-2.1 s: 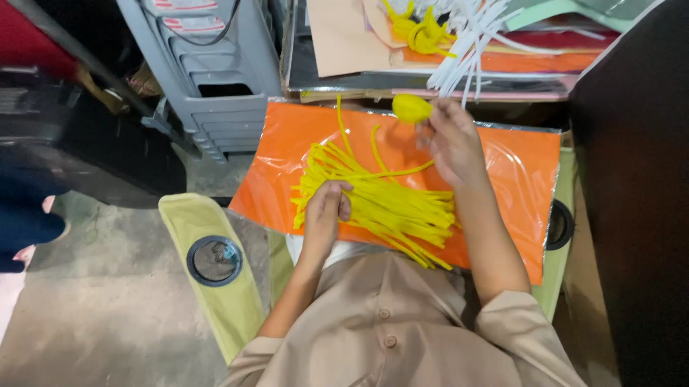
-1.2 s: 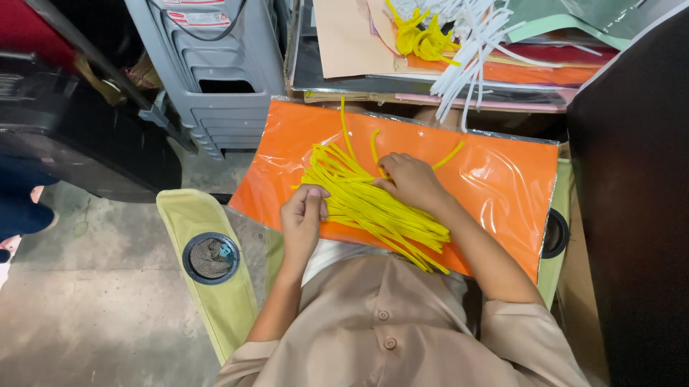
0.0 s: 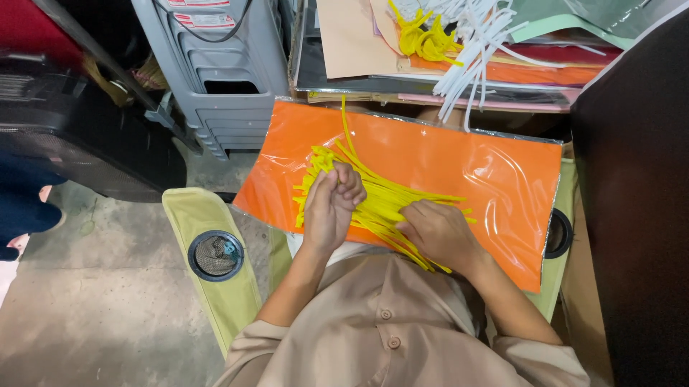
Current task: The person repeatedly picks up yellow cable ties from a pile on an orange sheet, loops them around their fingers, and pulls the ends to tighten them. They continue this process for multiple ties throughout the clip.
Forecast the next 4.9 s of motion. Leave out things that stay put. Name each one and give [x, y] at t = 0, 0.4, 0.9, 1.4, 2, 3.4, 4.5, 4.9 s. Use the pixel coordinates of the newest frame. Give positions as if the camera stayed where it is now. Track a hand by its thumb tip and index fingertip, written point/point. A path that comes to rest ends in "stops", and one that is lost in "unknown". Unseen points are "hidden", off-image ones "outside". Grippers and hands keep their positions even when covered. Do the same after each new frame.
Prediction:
small bunch of yellow pipe cleaners: [385, 211] [406, 209] [412, 226] [422, 242] [410, 234] [429, 235] [430, 252] [420, 253]
left hand: [333, 171]/[344, 182] [393, 205]/[404, 229] [406, 211]/[404, 244] [414, 232]/[408, 266] [401, 221]/[411, 250] [419, 230]/[411, 257] [424, 248]/[414, 280] [431, 245]/[426, 276]
right hand: [397, 225]/[408, 218] [406, 210]/[406, 204] [414, 215]/[416, 201] [431, 219]/[428, 230] [416, 237]/[415, 238] [431, 224]/[428, 230] [429, 253]/[435, 245] [430, 240]/[429, 234]

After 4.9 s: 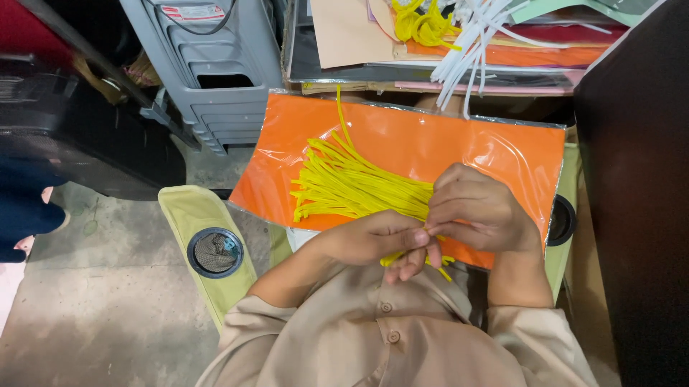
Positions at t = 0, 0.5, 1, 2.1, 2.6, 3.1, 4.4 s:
small bunch of yellow pipe cleaners: [415, 245] [341, 207] [316, 204] [386, 210] [406, 234] [409, 219] [364, 219]
left hand: [427, 236]/[423, 267] [304, 160]/[332, 164] [214, 178]/[232, 181] [384, 207]/[403, 214] [405, 240]/[392, 268] [404, 209]/[402, 212] [329, 168]/[346, 187]
right hand: [427, 231]/[426, 224] [351, 223]/[359, 242] [401, 214]/[388, 221] [395, 206]/[402, 207] [406, 237]/[409, 227] [401, 200]/[405, 205] [360, 230]/[351, 214]

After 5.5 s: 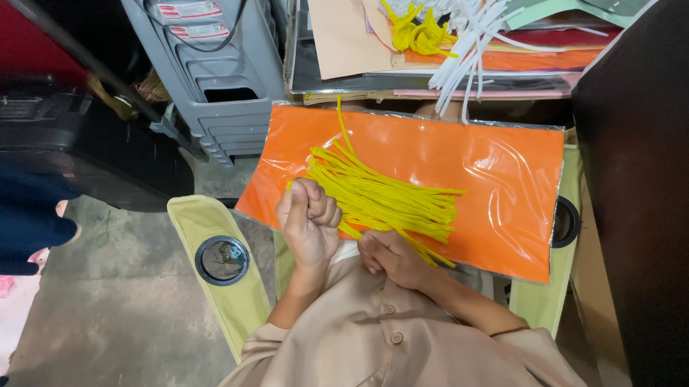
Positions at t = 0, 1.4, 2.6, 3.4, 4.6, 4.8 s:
small bunch of yellow pipe cleaners: [344, 227] [392, 214] [405, 238] [412, 244] [420, 234] [418, 234]
left hand: [292, 185]/[314, 197] [389, 205]/[392, 232] [394, 231]/[388, 264] [393, 244]/[385, 281] [408, 242]/[407, 258] [404, 241]/[401, 258]
right hand: [365, 233]/[374, 264] [403, 207]/[412, 216] [416, 225]/[413, 225] [426, 229]/[421, 232] [439, 220]/[429, 226] [438, 220]/[427, 225]

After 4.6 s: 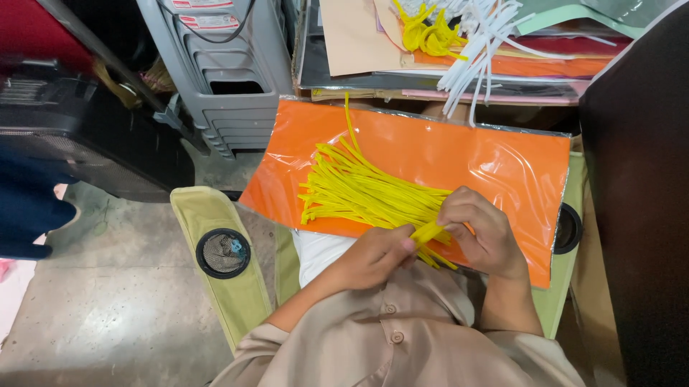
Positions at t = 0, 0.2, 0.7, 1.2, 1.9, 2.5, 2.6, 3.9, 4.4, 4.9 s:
small bunch of yellow pipe cleaners: [426, 232] [425, 233] [411, 199] [457, 186] [438, 190] [445, 186] [445, 185] [461, 181] [462, 179] [452, 185]
curved yellow pipe cleaner: [353, 132] [353, 132] [353, 132] [353, 132] [343, 145] [344, 138] [349, 133] [424, 121] [394, 155] [403, 157]
left hand: [414, 240]/[412, 256] [411, 239]/[406, 256] [397, 217]/[402, 224] [365, 177]/[372, 175] [340, 129]/[343, 127] [341, 134]/[345, 127] [331, 126]/[339, 121] [338, 115]/[363, 111] [397, 173]/[401, 176] [404, 185]/[414, 184]
right hand: [447, 219]/[436, 225] [446, 219]/[435, 224] [408, 210]/[405, 215] [463, 196]/[461, 202] [448, 193]/[453, 193] [455, 191]/[458, 191] [455, 191]/[459, 191] [479, 186]/[476, 179] [474, 185]/[482, 182] [460, 189]/[466, 189]

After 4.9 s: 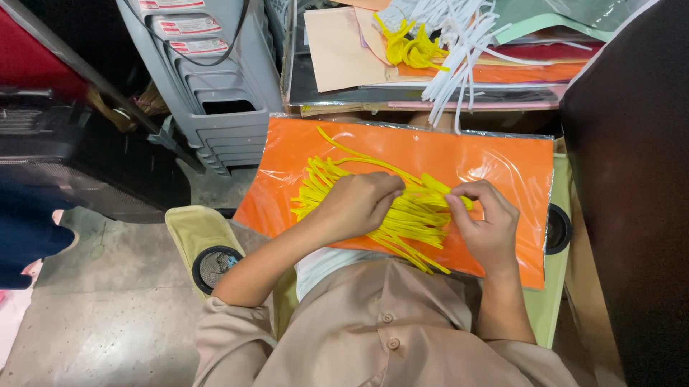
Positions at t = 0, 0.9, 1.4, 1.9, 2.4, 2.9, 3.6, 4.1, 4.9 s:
small bunch of yellow pipe cleaners: [439, 190] [411, 212] [403, 222] [396, 229] [370, 243] [401, 258] [389, 269] [385, 267] [368, 217]
yellow pipe cleaner stem: hidden [388, 208] [377, 215] [371, 216] [364, 226] [394, 231] [389, 230] [388, 226] [344, 176]
left hand: [393, 192]/[403, 191] [371, 205]/[385, 211] [339, 219]/[379, 206] [316, 197]/[329, 200] [279, 194]/[283, 190] [367, 194]/[381, 201] [391, 204]/[411, 193] [390, 198]/[409, 194] [322, 154]/[336, 151]
right hand: [447, 194]/[453, 193] [427, 211]/[419, 183] [418, 214]/[403, 200] [415, 220]/[395, 208] [454, 241]/[443, 242] [414, 217]/[410, 215] [395, 205]/[393, 210] [393, 202]/[394, 206] [370, 209]/[358, 223]

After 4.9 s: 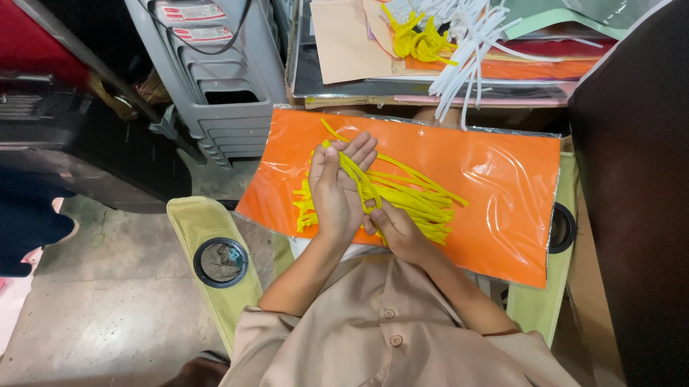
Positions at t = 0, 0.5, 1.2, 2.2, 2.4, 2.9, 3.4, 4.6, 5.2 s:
small bunch of yellow pipe cleaners: [374, 215] [374, 214] [373, 215] [368, 220] [376, 215] [376, 204] [386, 213] [403, 242] [395, 239]
yellow pipe cleaner stem: [351, 172] [339, 176] [325, 182] [319, 155] [342, 145] [347, 146] [418, 168] [440, 270] [437, 295]
left hand: [329, 150]/[344, 147] [310, 150]/[324, 147] [286, 152]/[299, 151] [273, 171]/[295, 124] [376, 207]/[390, 192] [377, 200]/[390, 210] [380, 214]/[380, 233] [400, 248]/[390, 257] [390, 239]/[380, 260]
right hand: [376, 206]/[363, 221] [373, 205]/[380, 229] [365, 211]/[375, 227] [371, 223]/[371, 250] [377, 218]/[377, 247] [375, 223]/[377, 248] [400, 204]/[392, 199] [410, 241]/[411, 262] [399, 242]/[393, 231]

